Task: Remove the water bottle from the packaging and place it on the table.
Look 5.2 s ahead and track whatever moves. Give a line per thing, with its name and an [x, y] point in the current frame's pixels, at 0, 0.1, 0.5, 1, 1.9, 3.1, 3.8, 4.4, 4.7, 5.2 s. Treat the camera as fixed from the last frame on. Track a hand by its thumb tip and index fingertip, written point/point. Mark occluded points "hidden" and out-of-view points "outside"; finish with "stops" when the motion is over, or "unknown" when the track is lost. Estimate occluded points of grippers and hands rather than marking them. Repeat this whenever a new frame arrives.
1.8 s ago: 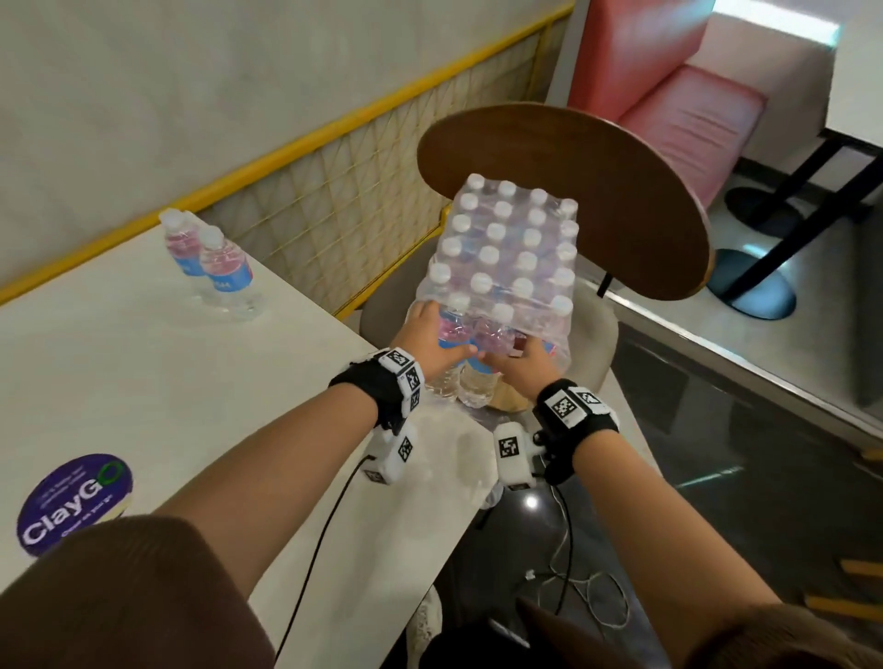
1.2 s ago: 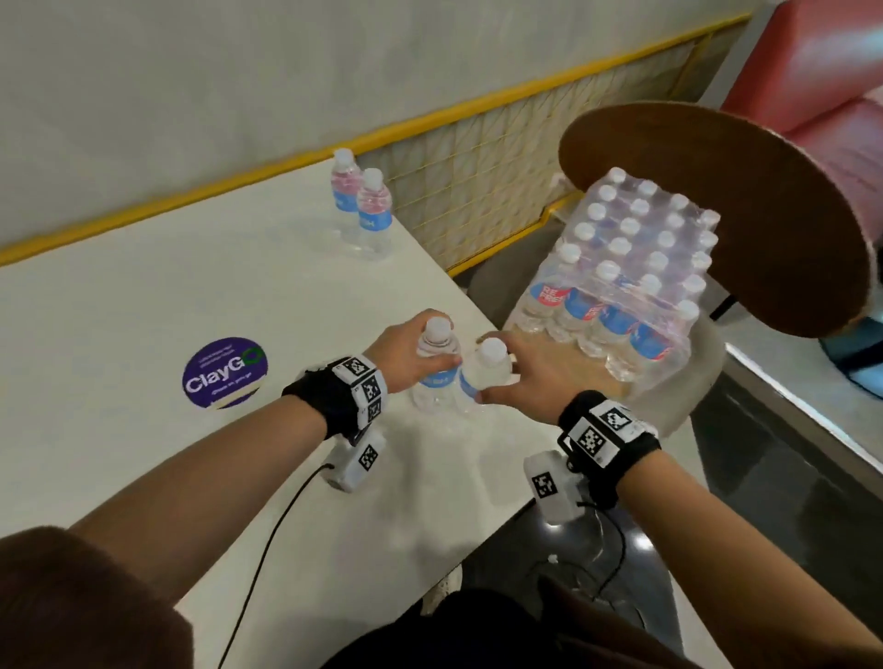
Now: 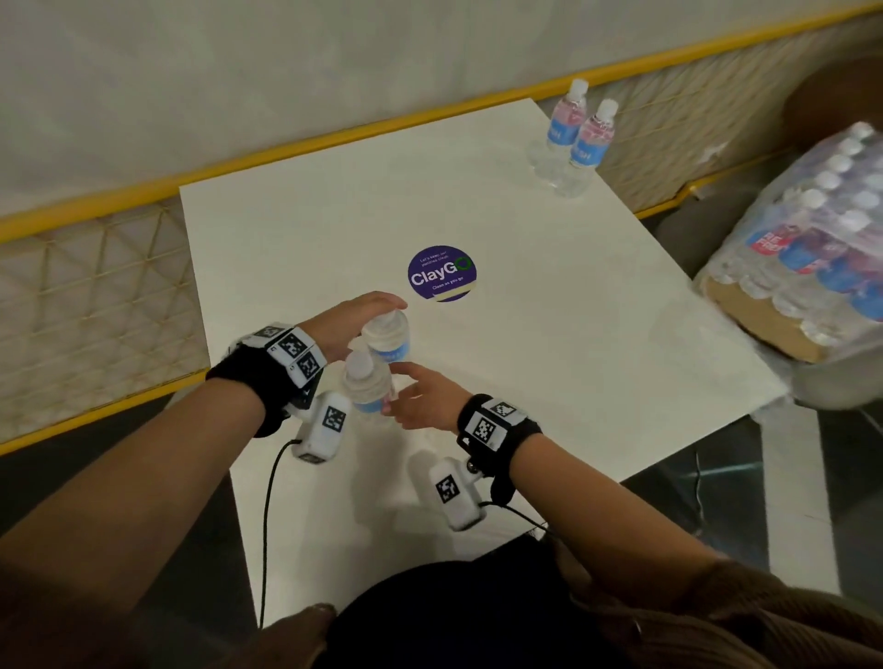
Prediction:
small clear water bottle: hidden hidden hidden [805, 257] [743, 287] [481, 311] [417, 320] hidden hidden hidden
small clear water bottle: hidden hidden hidden [730, 255] [730, 255] [540, 371] [415, 366] hidden hidden hidden
small clear water bottle: hidden hidden hidden [821, 278] [821, 278] [821, 278] [821, 278] [821, 278] [827, 282] [759, 280]
left hand: [401, 309]/[411, 306] [407, 299]/[408, 298] [533, 363]/[529, 338] [678, 331]/[683, 300] [766, 306]/[766, 270] [500, 311]/[505, 293] [451, 326]/[460, 307] [673, 330]/[676, 302] [785, 297]/[794, 262] [814, 283]/[825, 237]
right hand: [388, 419]/[383, 379] [402, 408]/[394, 376] [514, 389]/[508, 372] [741, 300]/[751, 285] [784, 279]/[777, 261] [557, 378]/[557, 336] [429, 385]/[426, 333] [703, 351]/[706, 338] [841, 278]/[875, 269] [804, 252]/[815, 240]

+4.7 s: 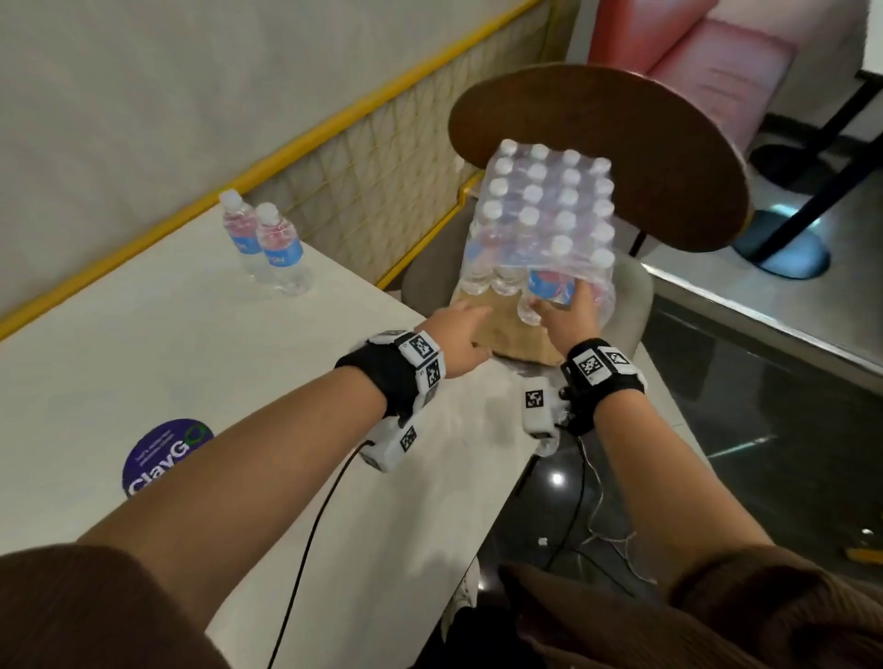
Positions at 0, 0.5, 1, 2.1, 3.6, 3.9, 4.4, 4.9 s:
small clear water bottle: [548, 283] [498, 303] [466, 341] [262, 498] hidden hidden hidden hidden
small clear water bottle: [593, 287] [593, 287] [588, 288] [475, 339] hidden hidden hidden hidden
small clear water bottle: hidden hidden hidden hidden [525, 247] [527, 241] [511, 284] [465, 328]
small clear water bottle: hidden hidden hidden hidden [560, 248] [560, 248] [560, 248] [539, 255]
left hand: [489, 351]/[487, 307] [511, 321]/[504, 269] [496, 337]/[480, 306] [268, 521]/[262, 476] [498, 322]/[506, 294] [501, 306]/[504, 263] [516, 320]/[508, 257] [478, 334]/[471, 294]
right hand: [534, 300]/[557, 278] [495, 289]/[503, 271] [544, 290]/[582, 271] [455, 355]/[481, 330] [526, 295]/[539, 272] [516, 259]/[520, 258] [506, 281]/[505, 260] [542, 263]/[544, 266]

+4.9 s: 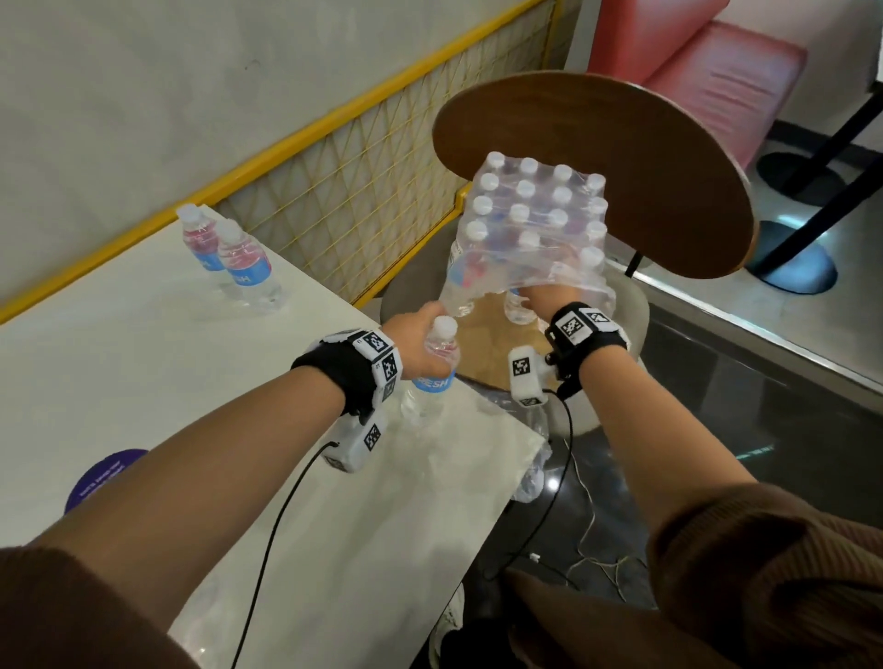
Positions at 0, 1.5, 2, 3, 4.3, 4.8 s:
small clear water bottle: [435, 366] outside outside outside hidden hidden
small clear water bottle: [523, 280] hidden [164, 596] [99, 647] hidden hidden
small clear water bottle: hidden hidden hidden hidden [575, 301] [570, 280]
left hand: [450, 372]/[445, 326] [210, 653]/[219, 557] outside outside [480, 346]/[501, 313] [501, 315]/[508, 259]
right hand: [525, 290]/[529, 291] [279, 586]/[234, 561] [154, 603]/[139, 570] outside/[181, 650] [510, 374]/[523, 335] [540, 283]/[546, 300]

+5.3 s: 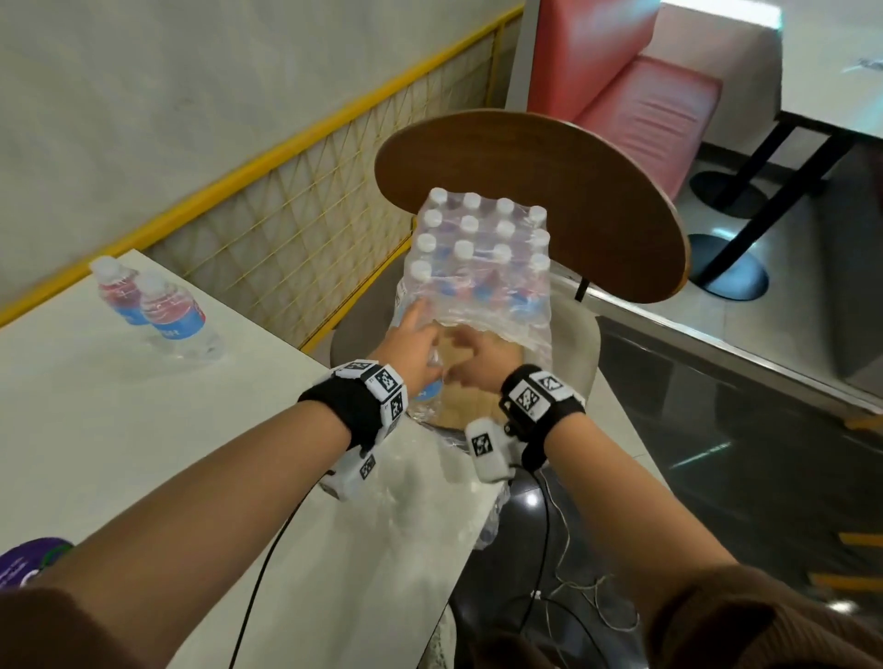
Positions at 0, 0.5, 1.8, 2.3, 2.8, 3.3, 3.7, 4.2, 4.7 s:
shrink-wrapped pack of water bottles: [476, 283] [473, 282] [474, 294] [474, 294] [474, 294] [474, 294] [475, 288] [472, 299] [453, 329]
small clear water bottle: [428, 382] [407, 380] [394, 399] [239, 464] [140, 596] hidden hidden hidden hidden
small clear water bottle: [417, 294] [417, 294] hidden [346, 526] outside outside stops
left hand: [441, 367]/[435, 345] [390, 336]/[390, 337] [435, 389]/[406, 390] [276, 461]/[285, 426] [168, 574]/[205, 547] [369, 389]/[359, 336] [408, 306]/[417, 297] [405, 322]/[420, 312] [380, 378]/[380, 390]
right hand: [443, 372]/[446, 332] [465, 327]/[510, 298] unknown

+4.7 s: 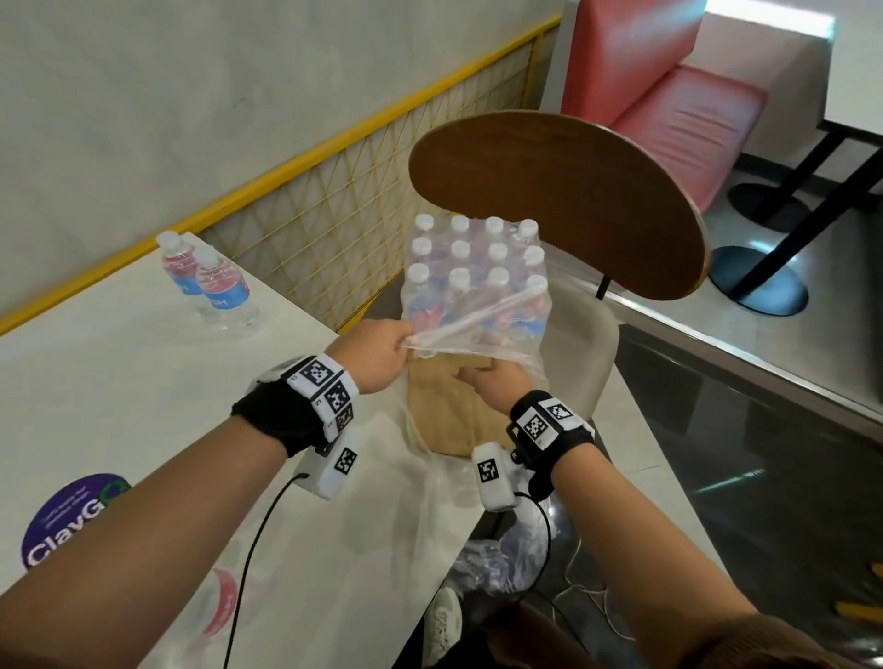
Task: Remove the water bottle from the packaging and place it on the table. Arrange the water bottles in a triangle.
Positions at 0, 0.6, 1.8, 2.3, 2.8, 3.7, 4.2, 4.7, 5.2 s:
shrink-wrapped pack of water bottles: [473, 310] [480, 311] [490, 321] stops
small clear water bottle: [457, 301] [470, 312] [378, 432] [319, 474] [281, 472] stops
small clear water bottle: [418, 298] [418, 298] [418, 298] [435, 307] [438, 320] [297, 585] [289, 564] [289, 564] [223, 608]
left hand: [403, 347]/[402, 359] [425, 357]/[417, 357] [394, 424]/[404, 391] [311, 481]/[342, 462] [360, 440]/[364, 392] [255, 450]/[253, 416] outside outside outside
right hand: [459, 370]/[464, 360] [474, 332]/[475, 313] [440, 421]/[432, 412] [455, 334]/[465, 320] [457, 345]/[467, 327] [286, 626]/[253, 587] [262, 488]/[306, 485] [291, 477]/[309, 478] [182, 577]/[257, 526]

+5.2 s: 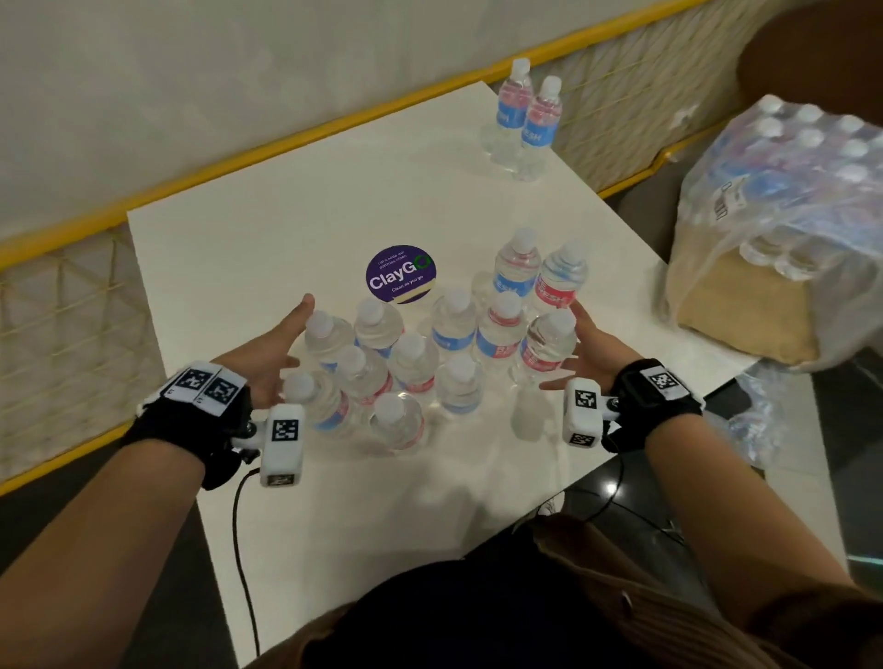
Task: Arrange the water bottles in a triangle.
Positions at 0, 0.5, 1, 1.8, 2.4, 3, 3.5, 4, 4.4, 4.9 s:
shrink-wrapped pack of water bottles: [780, 228] [780, 228] [780, 228] [780, 228] [780, 228] [780, 228] [780, 228] [780, 228] [780, 228] [787, 211]
small clear water bottle: [330, 342] [330, 342] [334, 324] [341, 305] [340, 304] [342, 305] hidden hidden hidden hidden
small clear water bottle: [315, 400] [315, 400] [333, 375] [333, 356] [331, 354] [331, 355] [331, 355] hidden hidden hidden
small clear water bottle: [515, 269] [515, 269] [515, 269] [515, 269] [448, 266] [429, 265] [432, 267] hidden hidden hidden
small clear water bottle: [501, 328] [501, 328] [501, 328] [501, 328] [476, 352] [467, 369] [467, 369] hidden hidden hidden
small clear water bottle: [559, 280] [559, 280] [559, 280] [556, 284] [485, 306] [470, 321] [470, 321] hidden hidden hidden
small clear water bottle: [546, 345] [505, 372] [478, 379] [456, 403] [456, 403] [456, 403] [456, 403] [456, 403] hidden hidden
left hand: [320, 292]/[315, 326] [280, 294]/[322, 314] [310, 308]/[359, 338] [324, 291]/[360, 323] [328, 290]/[357, 317] [337, 257]/[338, 233] [438, 270]/[434, 246] [601, 277]/[590, 254] [770, 267]/[775, 251] [822, 205]/[857, 194]
right hand: [553, 302]/[549, 314] [506, 350]/[504, 339] [477, 359]/[476, 384] [587, 225]/[561, 240] [472, 287]/[449, 287] [488, 306]/[475, 327] [478, 340]/[471, 356] [631, 299]/[630, 308] [740, 283]/[726, 275] [799, 239]/[795, 238]

